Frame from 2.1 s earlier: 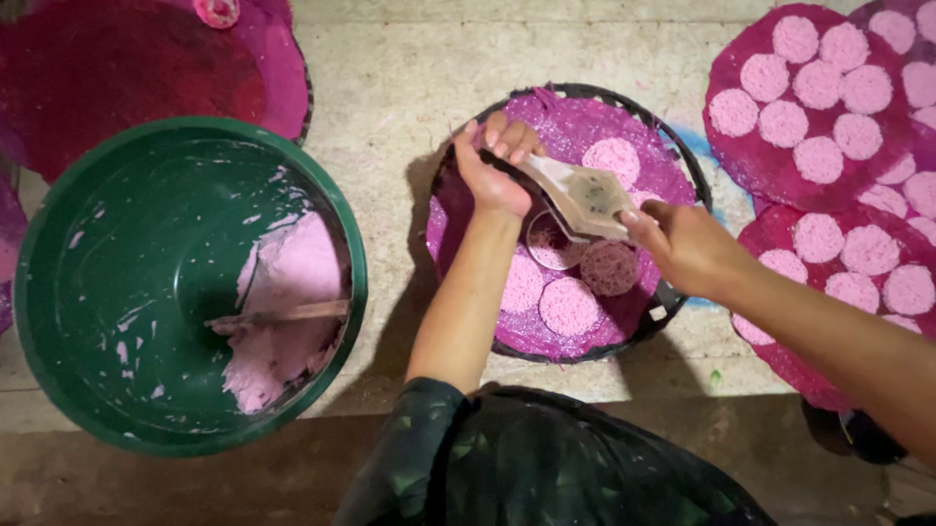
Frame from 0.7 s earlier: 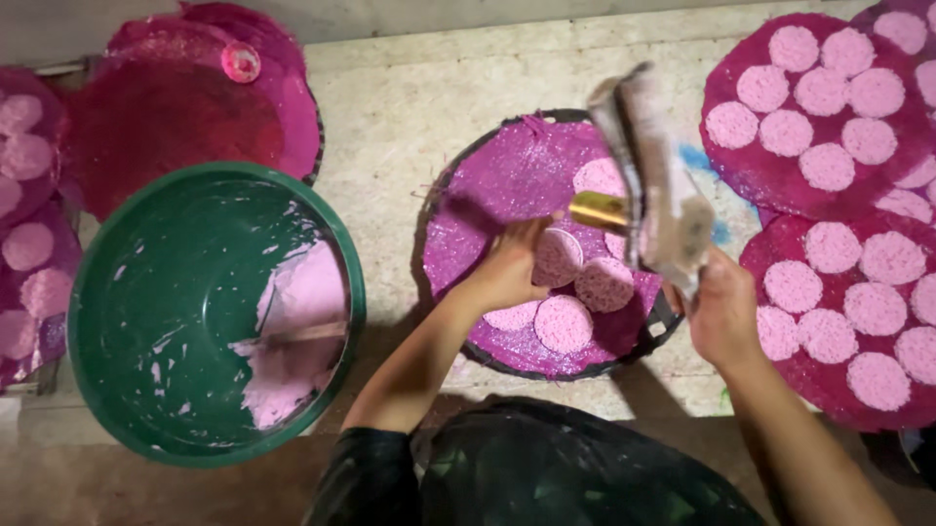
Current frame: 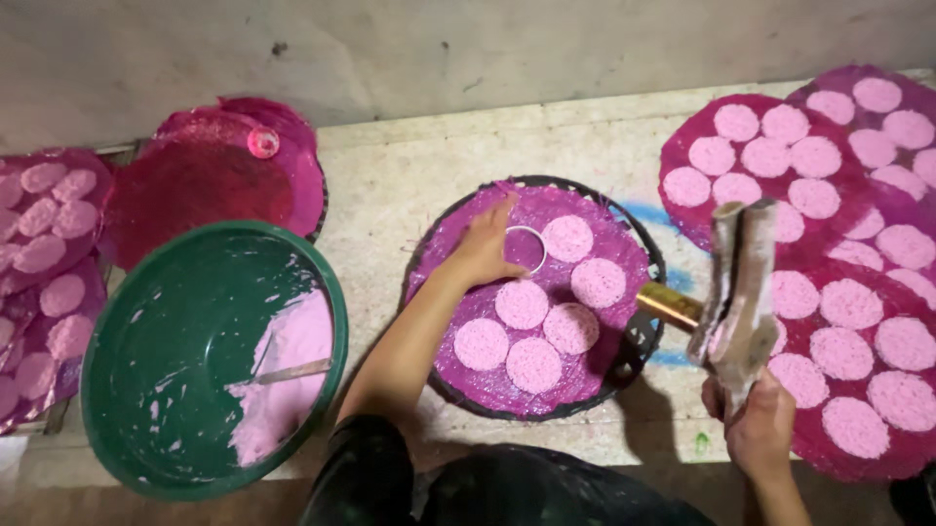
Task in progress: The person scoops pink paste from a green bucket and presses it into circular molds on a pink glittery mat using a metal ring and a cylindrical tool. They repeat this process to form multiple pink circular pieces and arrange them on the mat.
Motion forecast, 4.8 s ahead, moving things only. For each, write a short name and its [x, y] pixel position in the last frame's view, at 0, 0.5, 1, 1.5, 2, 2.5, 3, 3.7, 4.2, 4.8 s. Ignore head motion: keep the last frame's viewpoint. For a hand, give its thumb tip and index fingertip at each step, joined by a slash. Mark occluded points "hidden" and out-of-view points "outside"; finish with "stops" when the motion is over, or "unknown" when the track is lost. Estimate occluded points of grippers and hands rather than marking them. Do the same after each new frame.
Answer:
press barrel with brass nozzle and handles: [705, 319] [408, 489] outside outside outside outside [18, 421] [99, 421] [37, 424] [22, 392]
wooden press plunger with white piston: [747, 324] [493, 511] outside outside outside outside outside [101, 358] [39, 343] outside
ring mold: [519, 250] [473, 252] stops
wooden spatula: [285, 374] [285, 374] [285, 374] [285, 374] [275, 304] [290, 342] [198, 365] [228, 348] [226, 324] [235, 344]
left hand: [525, 279]/[513, 192] outside/[516, 485] [195, 521]/[218, 525] [33, 482]/[48, 464] [24, 438]/outside [42, 421]/outside [44, 410]/outside [117, 421]/[92, 375] [55, 429]/[1, 363] [64, 390]/[25, 346]
right hand: [780, 385]/[720, 367] outside/[536, 412] outside [155, 371]/[119, 338] [239, 339]/[241, 325] [253, 371]/[243, 347] [99, 394]/[122, 395] [84, 430]/[75, 415] [33, 428]/[18, 407] [48, 412]/[21, 388]

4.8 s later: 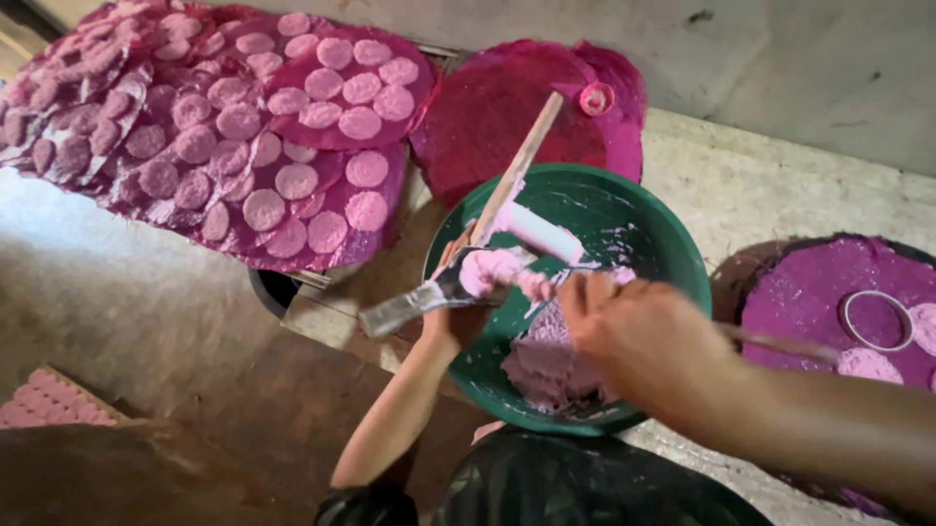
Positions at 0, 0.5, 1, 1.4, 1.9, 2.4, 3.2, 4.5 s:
press barrel with brass nozzle and handles: [480, 276] [476, 273] [493, 255] [433, 249] [571, 389] [702, 469] outside outside
wooden press plunger with white piston: [497, 209] [483, 193] [481, 178] [463, 175] [724, 401] [859, 513] outside outside
ring mold: [876, 320] [876, 320] [876, 320] [876, 320] [876, 320] [876, 320] [876, 320] [870, 428]
wooden spatula: [673, 321] [534, 252] [554, 288] [591, 320] hidden hidden [643, 378] [643, 378]
round black tray with purple glittery mat: [863, 365] [863, 365] [863, 365] [863, 365] [863, 365] [863, 365] [809, 379] [879, 397]
left hand: [511, 291]/[503, 238] [500, 263]/[486, 237] [507, 262]/[486, 213] [473, 268]/[470, 241] [582, 423]/[592, 384] [713, 498]/[736, 433] [691, 352]/[681, 332] [804, 407]/[789, 402]
right hand: [623, 326]/[606, 294] [578, 296]/[553, 251] [568, 313]/[561, 280] [595, 341]/[574, 305] [705, 411]/[703, 354] outside/[869, 429] outside outside

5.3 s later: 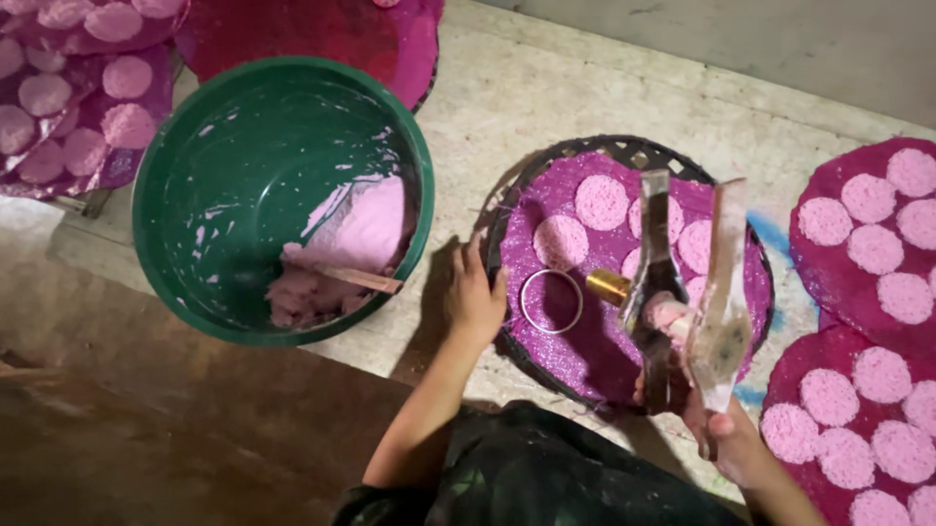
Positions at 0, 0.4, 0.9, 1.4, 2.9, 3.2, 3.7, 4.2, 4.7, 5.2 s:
press barrel with brass nozzle and handles: [648, 302] [570, 348] [577, 293] [577, 292] [606, 263] [725, 291] [816, 350] [647, 332] [612, 312] [610, 295]
wooden press plunger with white piston: [714, 345] [642, 329] [621, 269] [613, 268] [668, 275] [792, 313] [894, 392] [694, 310] [641, 292] [631, 274]
ring mold: [551, 301] [551, 301] [551, 301] [551, 301] [548, 299] [569, 299] [630, 320] [637, 327] stops
left hand: [507, 273]/[477, 238] [478, 225]/[564, 187] [473, 189]/[501, 188] [481, 192]/[508, 196] [541, 296]/[524, 238] [567, 332]/[551, 251] [625, 353]/[614, 272] [555, 187]/[608, 212] [523, 205]/[548, 231] [517, 183]/[542, 210]
right hand: [731, 415]/[679, 363] [689, 364]/[632, 392] [668, 291]/[663, 340] [643, 285]/[663, 337] [708, 328]/[647, 334] [808, 381]/[717, 329] [910, 468]/[804, 382] [732, 332]/[710, 379] [681, 311]/[688, 351] [666, 301]/[664, 308]

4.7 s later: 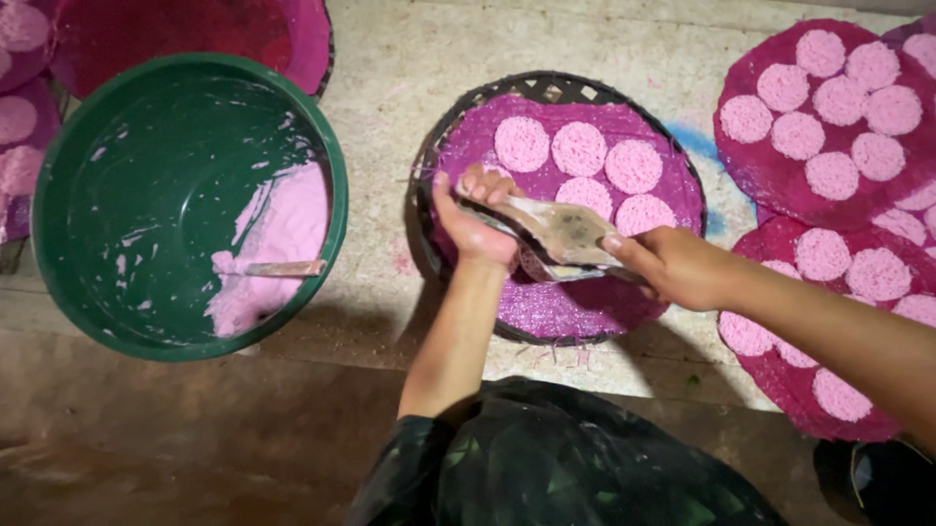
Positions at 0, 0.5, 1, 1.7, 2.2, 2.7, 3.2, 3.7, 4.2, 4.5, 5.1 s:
press barrel with brass nozzle and handles: [547, 259] [541, 242] [555, 234] [630, 225] [741, 269] [753, 275] [752, 277] [760, 282] [767, 293] [573, 371] [264, 501]
wooden press plunger with white piston: [570, 232] [556, 217] [573, 212] [673, 231] [782, 286] [791, 293] [790, 297] [801, 298] [805, 311] [633, 417] outside
ring mold: [552, 264] [552, 264] [552, 264] [572, 258] [589, 257] [584, 253] [569, 259] [568, 258] [628, 268] stops
left hand: [440, 171]/[468, 192] [425, 149]/[455, 171] [442, 144]/[472, 167] [540, 276]/[553, 231] [555, 295]/[577, 259] [605, 272]/[605, 254] [569, 275]/[583, 250] [585, 291]/[564, 216] [654, 311]/[645, 221] [586, 413]/[622, 361] [305, 474]/[331, 455]
right hand: [609, 242]/[628, 280] [594, 236]/[598, 243] [613, 222]/[619, 240] [720, 268]/[663, 250] [815, 339]/[734, 308] [822, 349]/[741, 308] [819, 348]/[743, 311] [824, 354]/[748, 318] [803, 364]/[751, 335] [691, 469]/[705, 394] outside/[398, 521]

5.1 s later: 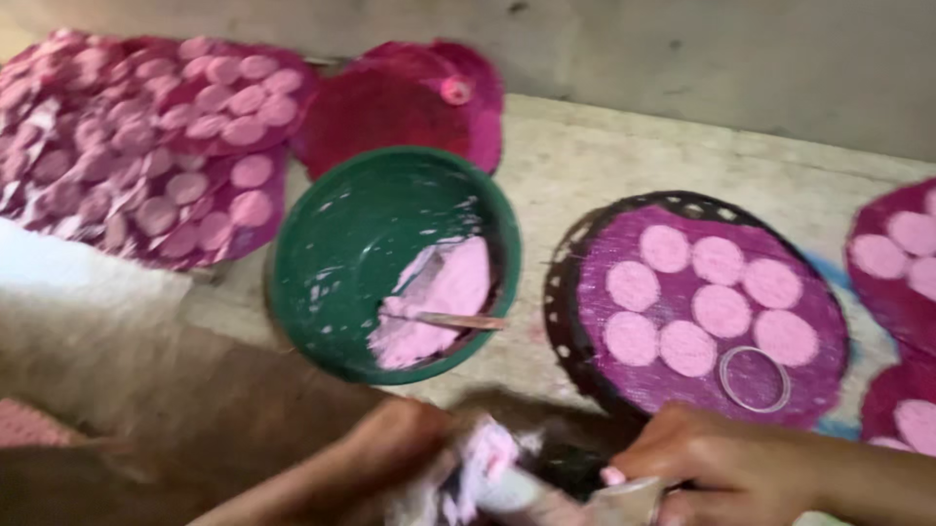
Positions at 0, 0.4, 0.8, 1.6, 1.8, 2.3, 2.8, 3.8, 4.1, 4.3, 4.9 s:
press barrel with brass nozzle and handles: [465, 475] [330, 326] [264, 289] [278, 254] [301, 266] [339, 271] [245, 244] [247, 237] [305, 227] [291, 223] [324, 227]
wooden press plunger with white piston: [607, 507] [405, 257] [252, 220] [270, 192] [308, 202] [367, 216] [242, 177] [231, 169] [287, 155] [268, 151] [288, 143]
wooden spatula: [450, 320] [443, 299] [435, 279] [453, 300] [442, 263] [485, 262] [390, 265] [398, 264] [347, 242] [396, 270] [404, 242]
left hand: [505, 458]/[523, 449] [348, 357]/[368, 362] [291, 272]/[278, 272] [305, 246]/[259, 210] [323, 255]/[303, 218] [352, 275]/[366, 263] [279, 242]/[258, 230] [282, 224]/[273, 225] [316, 221]/[283, 192] [313, 224]/[281, 189] [330, 228]/[314, 192]
right hand: [665, 518]/[640, 487] [437, 233]/[412, 191] [444, 286]/[442, 273] [450, 301]/[443, 297] [463, 258]/[459, 255] [428, 285]/[397, 252] [428, 300]/[379, 263] [406, 294]/[398, 299] [365, 267]/[337, 234] [414, 296]/[397, 266] [416, 280]/[407, 250]

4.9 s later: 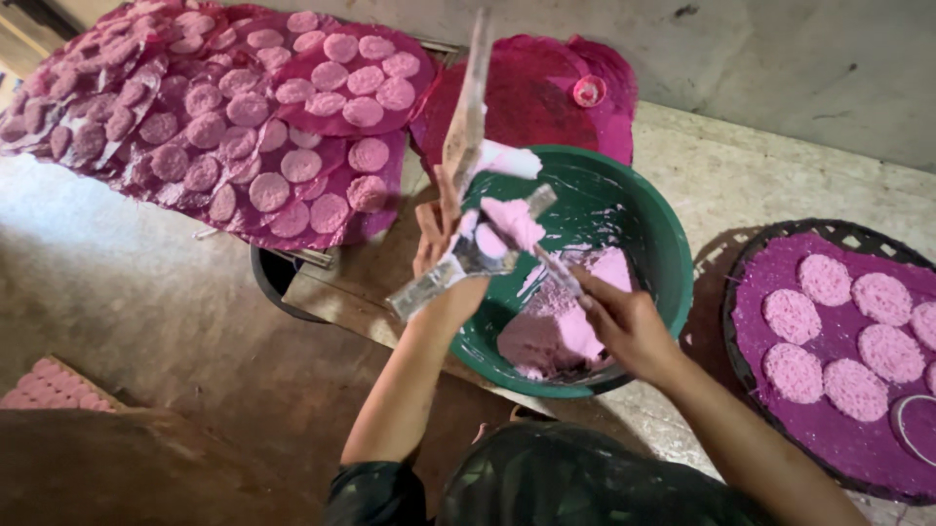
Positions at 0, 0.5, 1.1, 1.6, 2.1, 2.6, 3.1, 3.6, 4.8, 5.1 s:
press barrel with brass nozzle and handles: [487, 243] [455, 237] [487, 300] [495, 296] [489, 284] [451, 242] [462, 247] [478, 258] [597, 371] [700, 410]
wooden press plunger with white piston: [468, 150] [465, 161] [536, 246] [536, 238] [523, 222] [452, 161] [458, 157] [522, 194] [713, 305] [919, 433]
wooden spatula: [553, 266] [555, 277] [665, 312] [678, 309] [671, 307] [535, 303] [556, 268] [571, 300] [516, 328] [516, 328]
left hand: [493, 244]/[483, 205] [490, 245]/[460, 190] [502, 288]/[511, 257] [508, 296]/[515, 268] [497, 283]/[496, 236] [482, 243]/[461, 197] [487, 254]/[469, 204] [469, 241]/[477, 194] [586, 401]/[619, 384] [705, 450]/[726, 408]
right hand: [579, 312]/[567, 278] [592, 301]/[578, 266] [615, 332]/[591, 305] [606, 327]/[589, 298] [596, 319]/[576, 288] [572, 326]/[554, 290] [582, 324]/[571, 290] [631, 296]/[593, 274] [777, 323]/[744, 234] [892, 456]/outside

